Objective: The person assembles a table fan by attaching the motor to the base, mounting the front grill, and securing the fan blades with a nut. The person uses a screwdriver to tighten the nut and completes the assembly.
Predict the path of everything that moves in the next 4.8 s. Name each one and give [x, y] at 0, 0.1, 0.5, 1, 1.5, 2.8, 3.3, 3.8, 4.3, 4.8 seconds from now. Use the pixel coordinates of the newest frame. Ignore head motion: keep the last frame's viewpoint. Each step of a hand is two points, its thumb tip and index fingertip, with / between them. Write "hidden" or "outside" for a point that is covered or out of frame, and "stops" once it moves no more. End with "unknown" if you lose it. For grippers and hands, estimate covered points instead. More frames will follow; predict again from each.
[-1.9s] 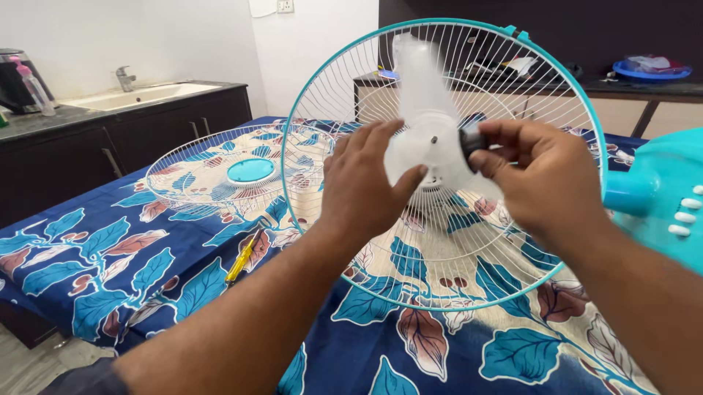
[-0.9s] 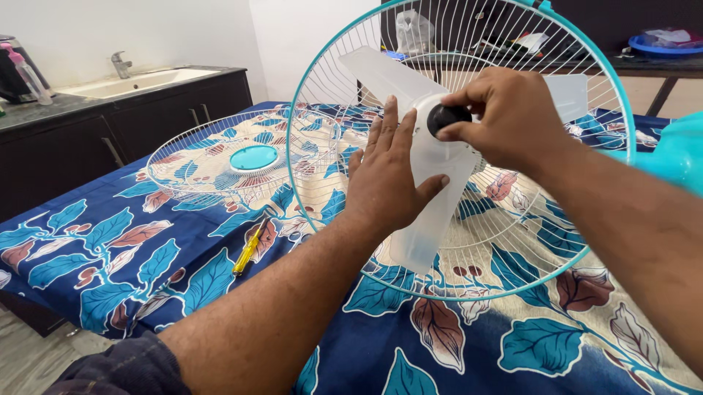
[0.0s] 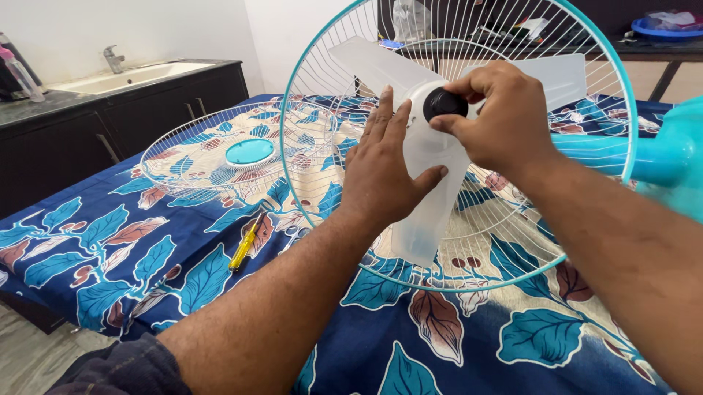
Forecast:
left hand: [440, 175]/[403, 103] [440, 176]/[401, 101] [439, 177]/[400, 102] [439, 178]/[400, 100] [452, 163]/[419, 107] [418, 187]/[402, 187] [418, 186]/[411, 201] stops
right hand: [430, 123]/[448, 89] [446, 128]/[440, 93] [433, 115]/[450, 95] [438, 115]/[454, 95] [462, 136]/[488, 80] [427, 124]/[457, 108] [432, 119]/[451, 99] [437, 123]/[450, 97] [443, 127]/[428, 101] [434, 124]/[436, 98]

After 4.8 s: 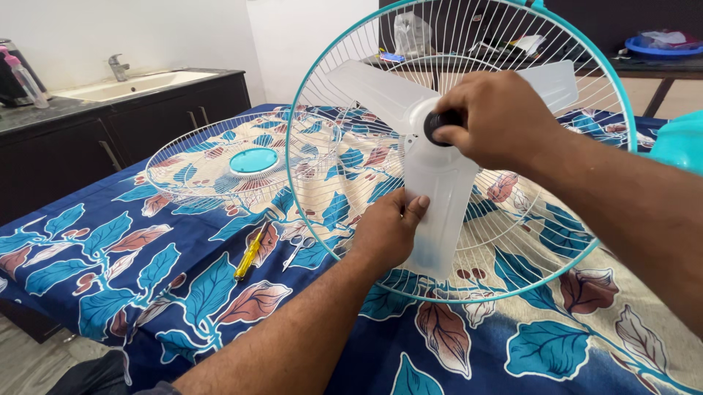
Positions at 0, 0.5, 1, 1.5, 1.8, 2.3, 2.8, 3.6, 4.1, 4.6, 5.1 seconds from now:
black blade nut: [442, 127] [442, 126] [449, 127] [447, 119] [447, 117] [446, 126] [448, 128] [448, 128] [448, 128] [448, 128] [477, 100]
translucent three-blade propeller: [435, 137] [436, 136] [445, 137] [439, 133] [440, 131] [439, 139] [445, 137] [445, 137] [445, 137] [445, 137] [473, 111]
teal fan body with rear grill: [485, 156] [485, 156] [485, 156] [485, 156] [485, 156] [485, 156] [485, 156] [485, 156] [485, 156] [490, 159] [514, 144]
white front grill with teal center: [254, 160] [254, 160] [254, 160] [254, 160] [254, 160] [254, 160] [254, 160] [258, 162] [244, 172] stops
left hand: [426, 197]/[420, 210] [439, 208]/[432, 222] [448, 212]/[437, 229] [482, 207]/[483, 210] [422, 206]/[417, 212] [363, 144]/[344, 149] [286, 185]/[268, 172] [204, 188]/[202, 187] [202, 192]/[151, 210] [302, 187]/[327, 199] [318, 155]/[344, 167]
right hand: [442, 137]/[444, 112] [430, 126]/[457, 116] [448, 123]/[448, 99] [429, 117]/[475, 128] [433, 117]/[475, 128] [435, 128]/[476, 132] [368, 217]/[402, 216] [337, 279]/[343, 255] [344, 269]/[346, 247] [697, 134]/outside outside

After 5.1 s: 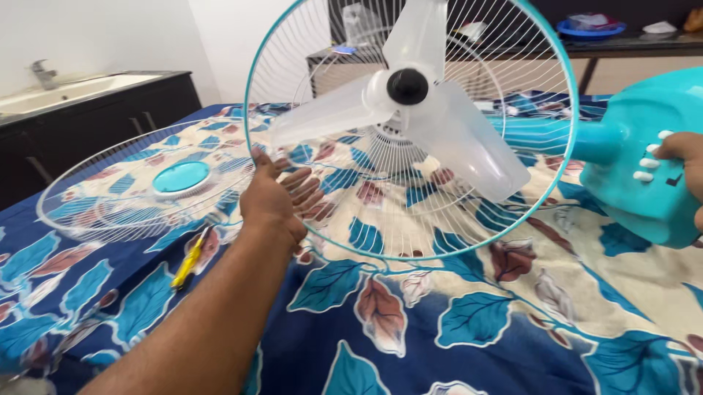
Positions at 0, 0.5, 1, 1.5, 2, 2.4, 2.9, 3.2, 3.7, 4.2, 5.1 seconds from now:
black blade nut: [406, 86] [601, 75] [586, 92] [573, 91] hidden hidden hidden hidden hidden hidden hidden
translucent three-blade propeller: [404, 97] [595, 88] [581, 103] [555, 101] hidden hidden hidden hidden hidden hidden hidden
teal fan body with rear grill: [450, 127] [639, 132] [625, 138] [448, 147] stops
white front grill with teal center: [180, 177] [180, 177] [180, 177] [180, 177] [180, 177] [180, 177] [180, 177] [185, 173] [197, 168] [297, 168] [302, 170]
yellow screwdriver: [190, 260] [190, 260] [190, 260] [190, 260] [190, 260] [190, 260] [190, 260] [190, 260] [190, 260] [190, 260] [171, 247]
small scissors: [244, 248] [244, 248] [244, 248] [244, 248] [244, 248] [244, 248] [244, 248] [244, 248] [244, 248] [244, 248] [189, 234]
left hand: [255, 153]/[287, 163] [421, 116]/[440, 132] [397, 128]/[401, 144] [289, 132]/[296, 138] [126, 204]/[116, 203] [128, 221]/[114, 223] [124, 216]/[82, 220] [119, 220]/[82, 238] [129, 205]/[137, 212] [223, 198]/[224, 212] [174, 261]/[162, 257]
right hand: [656, 146]/[646, 157] outside [688, 327]/[697, 327] [522, 152]/[549, 137] [272, 240]/[262, 227] [217, 244]/[221, 239] [267, 199]/[268, 196] [349, 194]/[349, 205] [380, 194]/[372, 190] [359, 177]/[370, 197] [369, 175]/[382, 204]

